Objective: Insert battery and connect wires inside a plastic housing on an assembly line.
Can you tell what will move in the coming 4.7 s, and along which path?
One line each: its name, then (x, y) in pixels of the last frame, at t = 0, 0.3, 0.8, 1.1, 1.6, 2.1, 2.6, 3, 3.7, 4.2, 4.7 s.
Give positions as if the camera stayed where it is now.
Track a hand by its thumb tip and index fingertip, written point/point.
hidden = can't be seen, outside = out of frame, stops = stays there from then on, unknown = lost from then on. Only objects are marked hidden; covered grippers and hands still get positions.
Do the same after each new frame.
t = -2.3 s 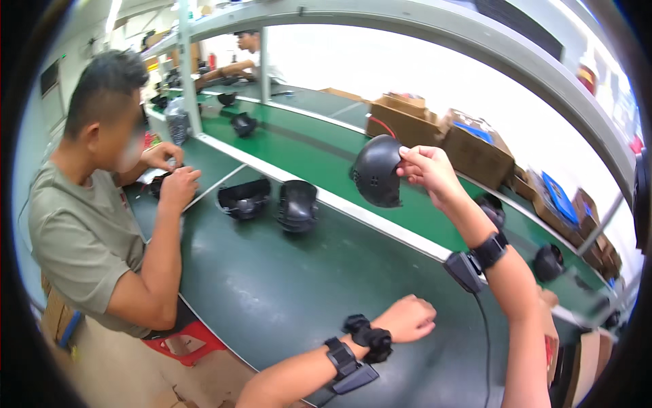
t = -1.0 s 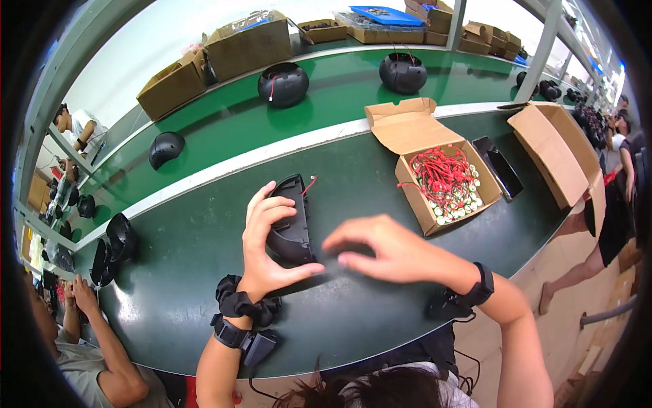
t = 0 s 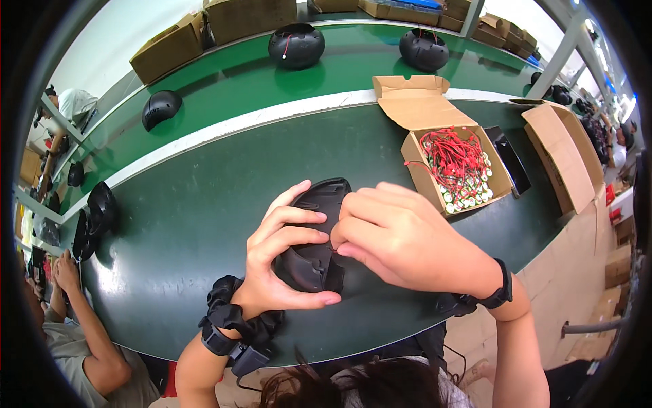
black half housing with wires: (312, 237) (318, 245) (353, 265) (349, 263) (347, 257) (346, 260) (335, 280) (343, 258) (334, 256) (345, 272) (348, 274)
green battery with red lead: hidden hidden hidden hidden hidden hidden hidden hidden (496, 172) (408, 229) (388, 248)
left hand: (339, 292)/(325, 240) (345, 298)/(337, 246) (371, 324)/(363, 281) (369, 326)/(357, 279) (367, 326)/(355, 271) (371, 319)/(364, 273) (364, 323)/(361, 273) (363, 329)/(354, 265) (354, 329)/(348, 262) (359, 346)/(356, 269) (358, 349)/(351, 275)
right hand: (346, 254)/(349, 240) (345, 254)/(343, 241) (324, 174)/(333, 162) (385, 285)/(383, 259) (381, 289)/(389, 279) (365, 275)/(379, 251) (354, 272)/(364, 259) (499, 170)/(502, 159) (506, 172)/(506, 155) (424, 246)/(433, 199) (394, 263)/(406, 223)

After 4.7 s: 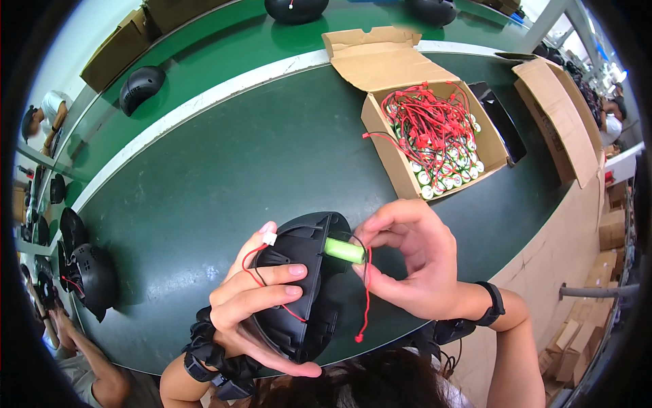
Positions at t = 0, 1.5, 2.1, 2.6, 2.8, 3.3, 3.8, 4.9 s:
black half housing with wires: (300, 286) (312, 298) (320, 304) (328, 306) (328, 308) (317, 316) (318, 319) (186, 220)
green battery with red lead: (345, 251) (353, 265) hidden hidden hidden hidden hidden (196, 178)
left hand: (324, 364)/(299, 293) (329, 361)/(323, 308) (340, 365)/(344, 320) (352, 372)/(358, 324) (357, 372)/(356, 324) (344, 373)/(338, 322) (342, 373)/(340, 334) (231, 266)/(175, 189)
right hand: (357, 266)/(366, 220) (363, 261)/(361, 236) (364, 334)/(363, 327) (371, 290)/(352, 251) (368, 292)/(346, 250) (359, 300)/(339, 263) (360, 306)/(338, 267) (182, 39)/(197, 21)

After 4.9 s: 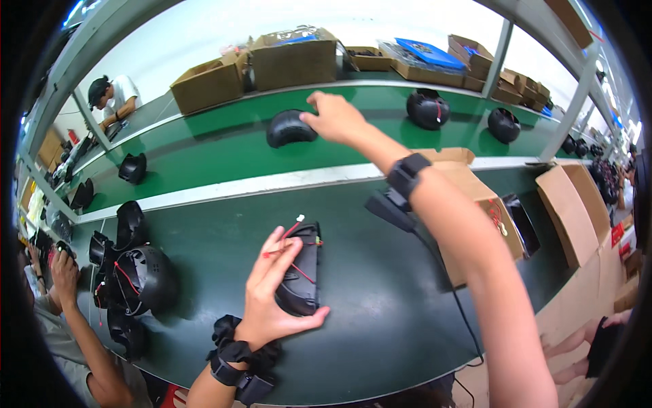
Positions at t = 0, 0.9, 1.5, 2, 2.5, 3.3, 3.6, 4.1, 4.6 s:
black half housing with wires: (300, 268) (299, 270) (324, 294) (327, 300) (329, 298) (334, 311) (329, 307) (327, 288) (300, 180)
black half housing cover: (291, 128) (324, 148) (373, 294) (374, 301) (373, 298) (378, 320) (371, 320) (375, 291) (335, 177)
left hand: (323, 310)/(301, 243) (327, 309)/(305, 245) (353, 344)/(340, 269) (350, 336)/(338, 276) (353, 344)/(339, 279) (334, 331)/(345, 290) (322, 356)/(323, 275) (364, 341)/(320, 249) (315, 270)/(247, 228)
right hand: (300, 118)/(311, 106) (317, 137)/(347, 117) (374, 346)/(371, 245) (376, 351)/(371, 250) unknown

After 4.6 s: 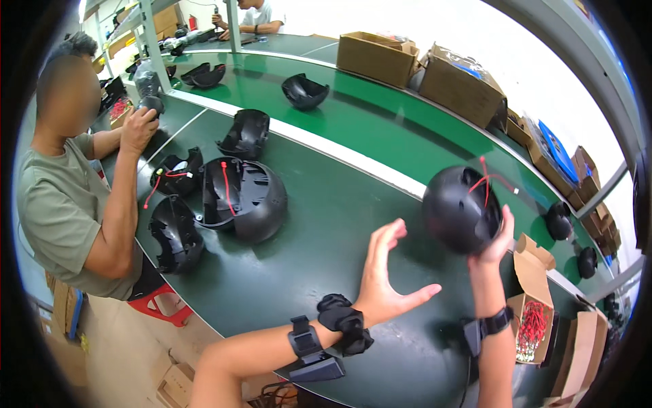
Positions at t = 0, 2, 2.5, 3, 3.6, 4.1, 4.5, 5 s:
black half housing with wires: (453, 206) (493, 165) stops
black half housing cover: (475, 220) (504, 174) stops
black half housing with wires: (253, 200) (424, 244) (429, 301) (449, 312) (444, 321) (450, 320) (446, 320) (442, 332)
left hand: (434, 291)/(405, 221) (420, 292)/(405, 301) (407, 260)/(416, 253) (431, 322)/(454, 270) (428, 368)/(448, 345) (439, 369)/(455, 344) (438, 370)/(453, 348) (433, 378)/(456, 355)
right hand: (509, 206)/(488, 191) (447, 259)/(467, 224) (437, 375)/(435, 360) (455, 336)/(458, 330) (456, 359)/(449, 357) (477, 355)/(482, 347) (472, 356)/(482, 349) (495, 336)/(505, 318)

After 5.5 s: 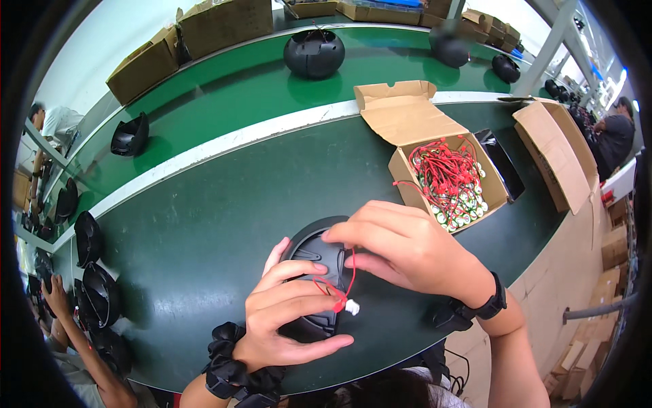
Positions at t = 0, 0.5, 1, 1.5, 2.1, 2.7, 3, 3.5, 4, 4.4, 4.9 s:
black half housing with wires: (314, 277) (320, 278) (327, 289) (324, 285) (329, 280) (329, 280) (330, 287) (329, 278) (314, 275) (316, 273) (277, 286)
left hand: (346, 334)/(342, 304) (345, 334)/(344, 304) (353, 336)/(360, 308) (356, 334)/(360, 304) (356, 334)/(360, 302) (355, 332)/(360, 303) (357, 331)/(361, 303) (352, 331)/(359, 298) (332, 329)/(338, 296) (340, 330)/(346, 295) (315, 337)/(312, 298)
right hand: (357, 260)/(355, 249) (368, 249)/(374, 241) (357, 267)/(354, 252) (360, 246)/(365, 236) (376, 248)/(377, 244) (372, 239)/(374, 236) (362, 236)/(363, 231) (341, 260)/(326, 250) (340, 240)/(315, 212) (346, 244)/(324, 210) (306, 250)/(277, 224)

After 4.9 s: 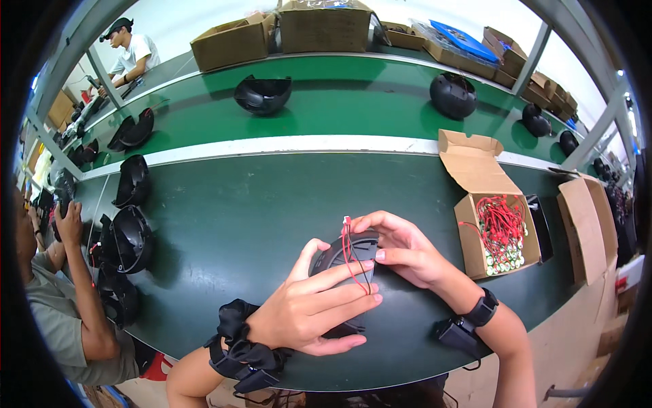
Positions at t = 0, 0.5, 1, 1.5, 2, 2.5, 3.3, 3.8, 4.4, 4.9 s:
black half housing with wires: (344, 283) (349, 278) (340, 276) (342, 274) (346, 279) (345, 279) (346, 274) (352, 277) (359, 289) (342, 228)
black half housing cover: (263, 95) (263, 95) (294, 95) (449, 276) (426, 269) (421, 269) (397, 286) (404, 280) (401, 306) (389, 227)
left hand: (363, 337)/(376, 300) (373, 329)/(379, 291) (364, 333)/(369, 295) (360, 328)/(364, 289) (363, 332)/(366, 291) (360, 333)/(368, 295) (367, 344)/(374, 304) (320, 300)/(330, 229) (343, 305)/(376, 247) (260, 225)/(287, 199)
right hand: (380, 257)/(359, 228) (318, 79)/(325, 86) (325, 91)/(328, 83) (454, 262)/(452, 242) (441, 335)/(458, 308) (432, 257)/(433, 223) (411, 286)/(407, 236) (415, 283)/(406, 236) (445, 259)/(401, 250) (426, 173)/(378, 169)

